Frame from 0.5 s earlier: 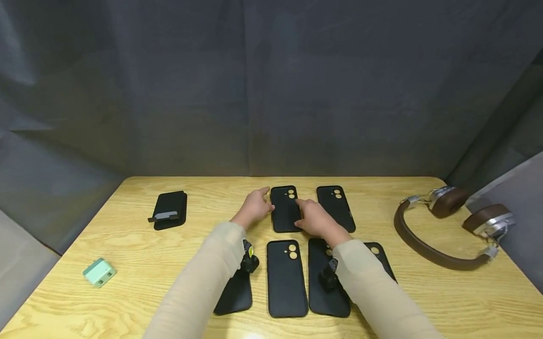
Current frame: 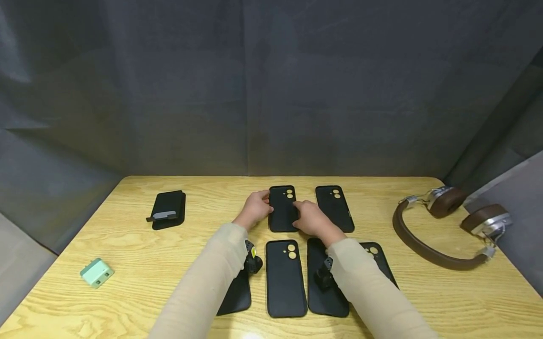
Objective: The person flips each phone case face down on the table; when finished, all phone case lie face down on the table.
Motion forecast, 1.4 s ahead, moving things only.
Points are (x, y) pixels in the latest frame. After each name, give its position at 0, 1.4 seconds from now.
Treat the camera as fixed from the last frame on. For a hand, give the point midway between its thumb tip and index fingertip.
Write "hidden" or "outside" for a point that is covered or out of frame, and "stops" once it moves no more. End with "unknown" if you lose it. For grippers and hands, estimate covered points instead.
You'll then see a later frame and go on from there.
black phone case: (283, 208) (271, 204)
left hand: (279, 198) (271, 186)
right hand: (300, 212) (289, 213)

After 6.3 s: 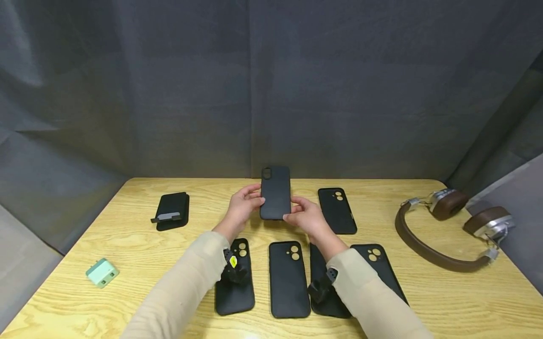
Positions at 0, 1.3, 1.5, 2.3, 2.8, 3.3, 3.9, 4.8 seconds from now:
black phone case: (275, 193) (270, 209) stops
left hand: (271, 191) (267, 209) (267, 209) (268, 202) (286, 197) (306, 201) (323, 206) (333, 211)
right hand: (295, 206) (289, 219) (289, 218) (291, 212) (311, 202) (335, 202) (358, 208) (358, 219)

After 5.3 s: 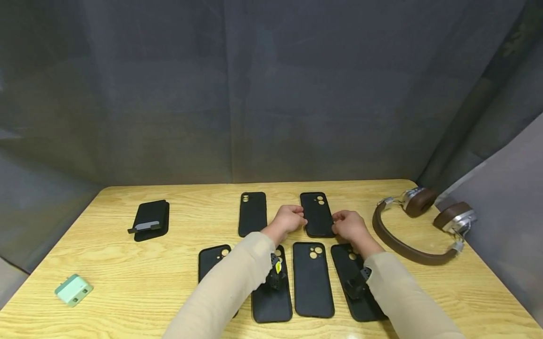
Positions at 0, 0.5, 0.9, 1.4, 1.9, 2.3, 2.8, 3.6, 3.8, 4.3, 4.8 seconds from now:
black phone case: (317, 215) (311, 214) (306, 209) (299, 205) (292, 205) (294, 209) (295, 210) (295, 208) (296, 208) (298, 203) (296, 196)
left hand: (312, 213) (306, 209) (303, 204) (300, 197) (298, 197) (300, 199) (302, 200) (303, 200) (304, 199) (298, 198) (299, 200)
right hand: (340, 220) (334, 221) (329, 219) (317, 218) (308, 222) (306, 225) (308, 220) (304, 215) (304, 215) (308, 209) (307, 204)

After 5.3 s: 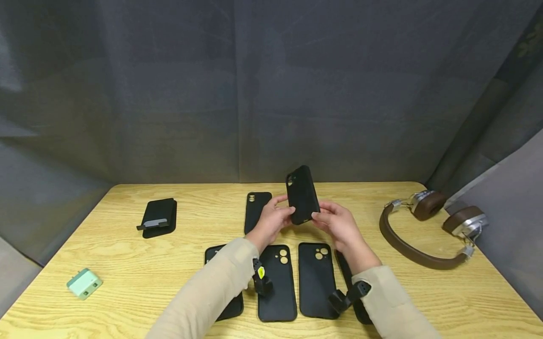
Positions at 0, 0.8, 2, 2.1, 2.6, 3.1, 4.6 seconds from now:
black phone case: (302, 195) (297, 204) (299, 211) stops
left hand: (300, 201) (294, 207) (297, 214) (298, 215) (299, 217) (296, 213) (211, 256)
right hand: (321, 208) (318, 216) (319, 223) (319, 224) (319, 224) (322, 216) (248, 268)

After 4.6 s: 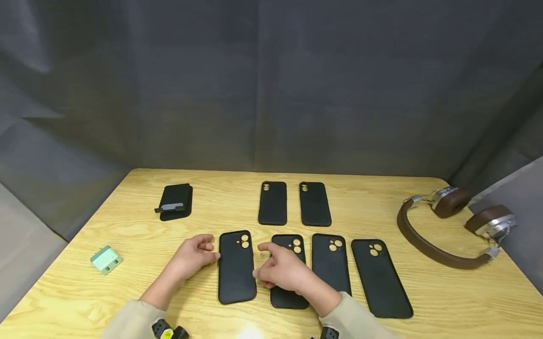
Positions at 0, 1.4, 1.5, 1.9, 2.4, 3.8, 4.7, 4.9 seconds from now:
black phone case: (237, 266) (235, 267) (234, 267) (226, 258) (226, 253) (238, 253) (241, 252) (240, 248)
left hand: (226, 243) (231, 243) (230, 242) (225, 231) (231, 224) (251, 220) (239, 229) (238, 231)
right hand: (263, 256) (262, 266) (261, 266) (252, 261) (247, 260) (245, 261) (246, 266) (245, 261)

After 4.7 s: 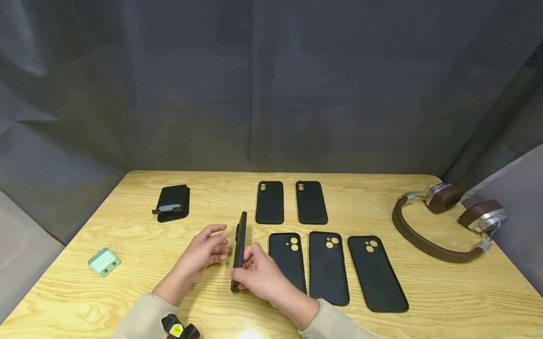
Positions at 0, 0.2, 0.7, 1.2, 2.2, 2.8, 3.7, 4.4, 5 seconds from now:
black phone case: (239, 250) (238, 247) (238, 245) (233, 242) (229, 250) (227, 256) stops
left hand: (237, 228) (235, 230) (241, 233) (232, 230) (226, 236) (226, 245) (224, 244) (252, 235) (275, 245)
right hand: (244, 264) (243, 260) (243, 257) (246, 257) (250, 257) (247, 266) (250, 264) (287, 256) (305, 269)

